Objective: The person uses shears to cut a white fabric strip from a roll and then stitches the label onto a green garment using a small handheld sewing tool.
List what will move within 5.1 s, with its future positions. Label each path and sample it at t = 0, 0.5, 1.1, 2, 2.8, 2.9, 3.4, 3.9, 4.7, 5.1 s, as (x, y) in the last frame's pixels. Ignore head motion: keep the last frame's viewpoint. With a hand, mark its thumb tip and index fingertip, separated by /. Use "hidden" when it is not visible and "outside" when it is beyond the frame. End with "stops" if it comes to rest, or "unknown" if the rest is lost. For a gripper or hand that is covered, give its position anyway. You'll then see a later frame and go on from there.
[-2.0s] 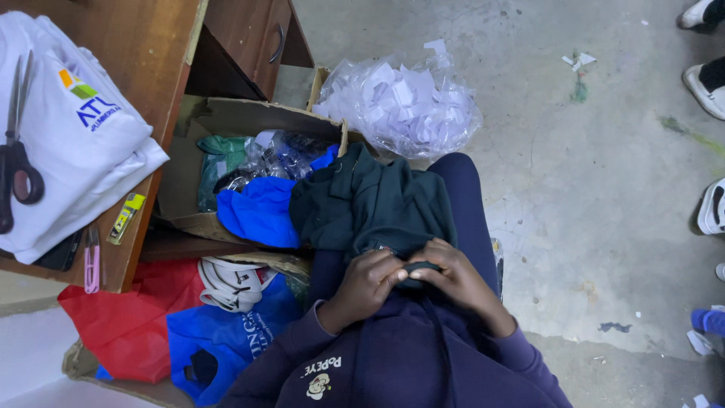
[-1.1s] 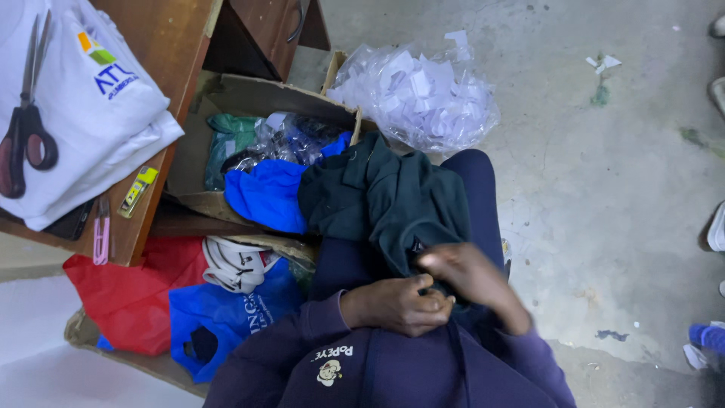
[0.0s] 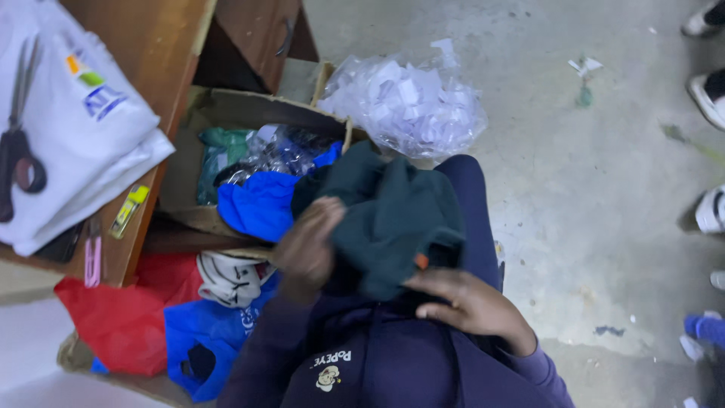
dark green polo shirt: (385, 218) (321, 230) (283, 226) (307, 214) (406, 224) (409, 226) (411, 216) (410, 221) (403, 215) (403, 215)
left hand: (321, 251)/(344, 216) (178, 300)/(184, 287) (103, 276)/(108, 251) (319, 313)/(310, 314) (355, 270)/(364, 267) (354, 272)/(362, 268) (429, 278)/(431, 278) (316, 210)/(317, 207) (332, 232)/(333, 233) (349, 198)/(348, 197)
right hand: (415, 310)/(403, 283) (370, 265)/(369, 247) (384, 210)/(380, 202) (356, 40)/(356, 41) (479, 247)/(468, 246) (430, 297)/(423, 278) (443, 275)/(440, 252) (427, 262)/(424, 253) (379, 256)/(379, 246) (382, 254)/(379, 248)

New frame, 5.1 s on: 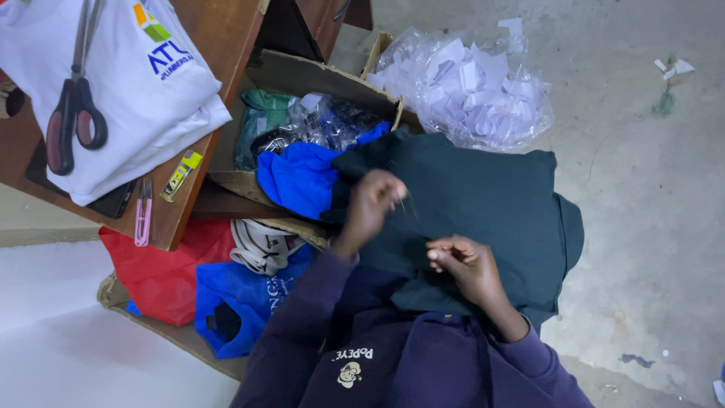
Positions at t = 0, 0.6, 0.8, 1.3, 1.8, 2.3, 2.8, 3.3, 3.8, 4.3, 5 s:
dark green polo shirt: (459, 215) (459, 215) (459, 215) (459, 215) (459, 215) (451, 218) (455, 227) (451, 221) (448, 225) (429, 221) (422, 221)
left hand: (401, 189)/(400, 188) (389, 163)/(389, 163) (388, 166)/(388, 166) (473, 86)/(470, 87) (470, 74)/(478, 39) (409, 255)/(411, 227) (472, 278)/(468, 272) (432, 301)/(430, 299) (326, 232)/(335, 216) (246, 217)/(242, 219) (219, 210)/(220, 233)
right hand: (429, 255)/(427, 248) (466, 209)/(466, 200) (448, 167)/(448, 163) (522, 87)/(527, 81) (536, 73)/(540, 53) (486, 227)/(483, 212) (468, 328)/(475, 271) (480, 303)/(468, 290) (530, 331)/(537, 343) (538, 272)/(526, 255) (517, 295)/(513, 285)

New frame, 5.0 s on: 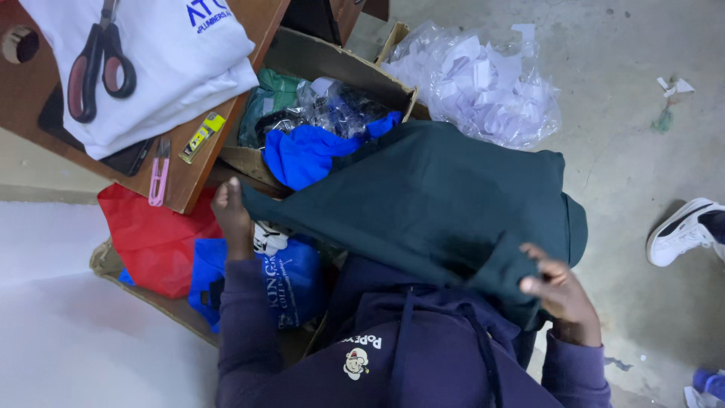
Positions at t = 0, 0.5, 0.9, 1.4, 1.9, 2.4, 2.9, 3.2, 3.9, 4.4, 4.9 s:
dark green polo shirt: (436, 206) (446, 203) (441, 210) (438, 194) (449, 193) (463, 144) (452, 215) (448, 222) (457, 219) (459, 217) (467, 220)
left hand: (232, 179)/(232, 203) (286, 188)/(271, 158) (264, 167)/(254, 160) (298, 150)/(296, 141) (315, 157)/(316, 152) (309, 93)/(272, 120) (303, 182)/(286, 172) (303, 209)/(293, 206) (346, 257)/(344, 259) (203, 259)/(206, 265) (416, 183)/(423, 191)
right hand: (523, 285)/(519, 275) (554, 259)/(551, 239) (505, 325)/(515, 321) (548, 209)/(552, 204) (559, 271)/(551, 259) (656, 161)/(661, 171) (586, 277)/(606, 299) (549, 301)/(544, 305) (513, 253)/(519, 246) (510, 253)/(516, 246) (494, 249)/(483, 246)

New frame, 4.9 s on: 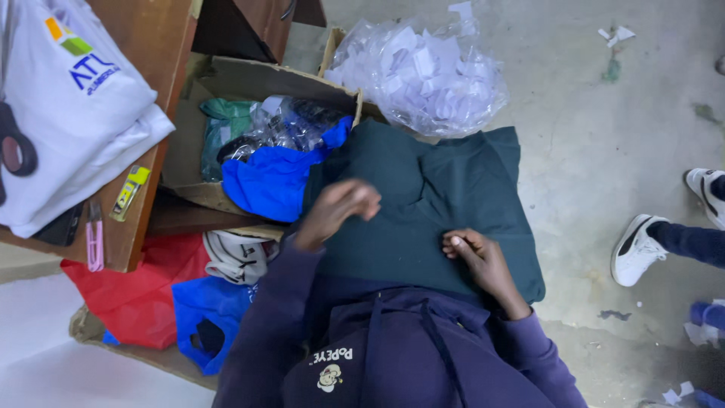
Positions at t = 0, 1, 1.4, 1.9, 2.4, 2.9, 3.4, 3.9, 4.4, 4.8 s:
dark green polo shirt: (425, 215) (424, 212) (419, 207) (419, 216) (424, 203) (407, 241) (417, 240) (421, 232) (421, 234) (414, 237)
left hand: (363, 191)/(374, 196) (431, 270)/(446, 267) (408, 245)/(431, 251) (374, 121)/(374, 125) (339, 146)/(337, 142) (297, 231)/(304, 205) (312, 206)/(316, 197) (452, 231)/(447, 216) (451, 218)/(437, 207) (460, 208)/(442, 194)
right hand: (454, 239)/(444, 238) (517, 228)/(518, 230) (527, 212)/(530, 215) (480, 109)/(488, 137) (547, 153)/(546, 147) (521, 267)/(516, 264) (524, 238)/(522, 257) (524, 240)/(533, 227) (520, 185)/(530, 188) (522, 190)/(524, 193)

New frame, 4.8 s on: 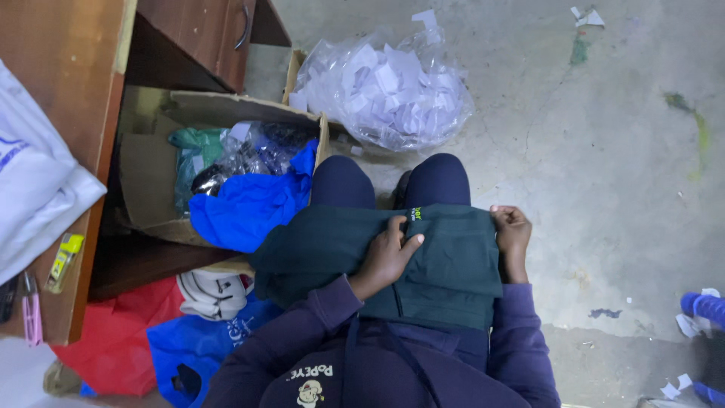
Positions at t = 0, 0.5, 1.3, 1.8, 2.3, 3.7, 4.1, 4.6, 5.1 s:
dark green polo shirt: (385, 264) (391, 264) (389, 264) (378, 263) (344, 263) (385, 269) (379, 278) (386, 269) (390, 263)
left hand: (424, 236)/(407, 221) (407, 235)/(404, 216) (298, 325)/(304, 318) (302, 287)/(308, 266) (290, 256)/(287, 230) (292, 225)/(296, 222) (306, 296)/(300, 270) (301, 283)/(295, 262) (324, 210)/(322, 188)
right hand: (491, 206)/(495, 209) (427, 253)/(437, 223) (407, 268)/(418, 234) (377, 278)/(388, 240) (353, 278)/(354, 238) (362, 322)/(358, 319) (355, 333)/(355, 333) (371, 329)/(376, 329) (330, 306)/(326, 256)

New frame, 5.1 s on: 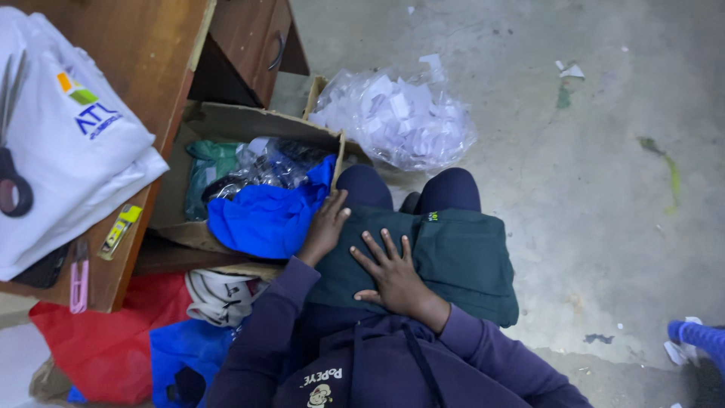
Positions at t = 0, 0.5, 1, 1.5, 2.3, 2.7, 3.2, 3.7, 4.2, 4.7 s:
yellow lighter: (119, 230) (119, 230) (119, 230) (119, 230) (119, 230) (119, 230) (127, 219) (375, 237) (400, 233) (400, 240)
left hand: (349, 210)/(347, 190) (326, 275)/(313, 251) (316, 232)/(316, 222) (337, 208)/(324, 181) (294, 245)/(284, 223) (243, 233)/(250, 225) (144, 232)/(119, 220) (377, 244)/(380, 231) (402, 213)/(408, 239) (399, 224)/(414, 236)
right hand: (354, 298)/(352, 250) (354, 286)/(365, 236) (362, 282)/(386, 240) (380, 282)/(380, 237) (445, 221)/(440, 212) (420, 225)/(426, 214) (424, 226)/(433, 225) (421, 245)/(433, 240) (424, 227)/(435, 222) (433, 223)/(440, 221)

